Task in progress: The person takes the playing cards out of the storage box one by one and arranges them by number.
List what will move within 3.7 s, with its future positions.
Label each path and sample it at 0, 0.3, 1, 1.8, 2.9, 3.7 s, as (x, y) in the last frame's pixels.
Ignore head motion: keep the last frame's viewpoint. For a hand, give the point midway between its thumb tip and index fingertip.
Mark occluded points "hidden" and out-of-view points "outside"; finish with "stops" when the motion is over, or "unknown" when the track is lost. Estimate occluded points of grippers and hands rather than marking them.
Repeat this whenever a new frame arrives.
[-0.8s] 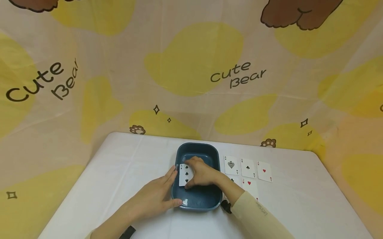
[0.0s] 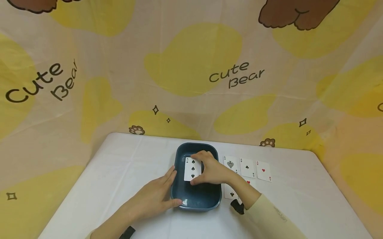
three of spades playing card: (193, 169) (198, 169) (214, 173) (234, 189) (234, 214) hidden
right hand: (188, 170) (193, 170) (210, 174) (229, 190) (228, 216) unknown

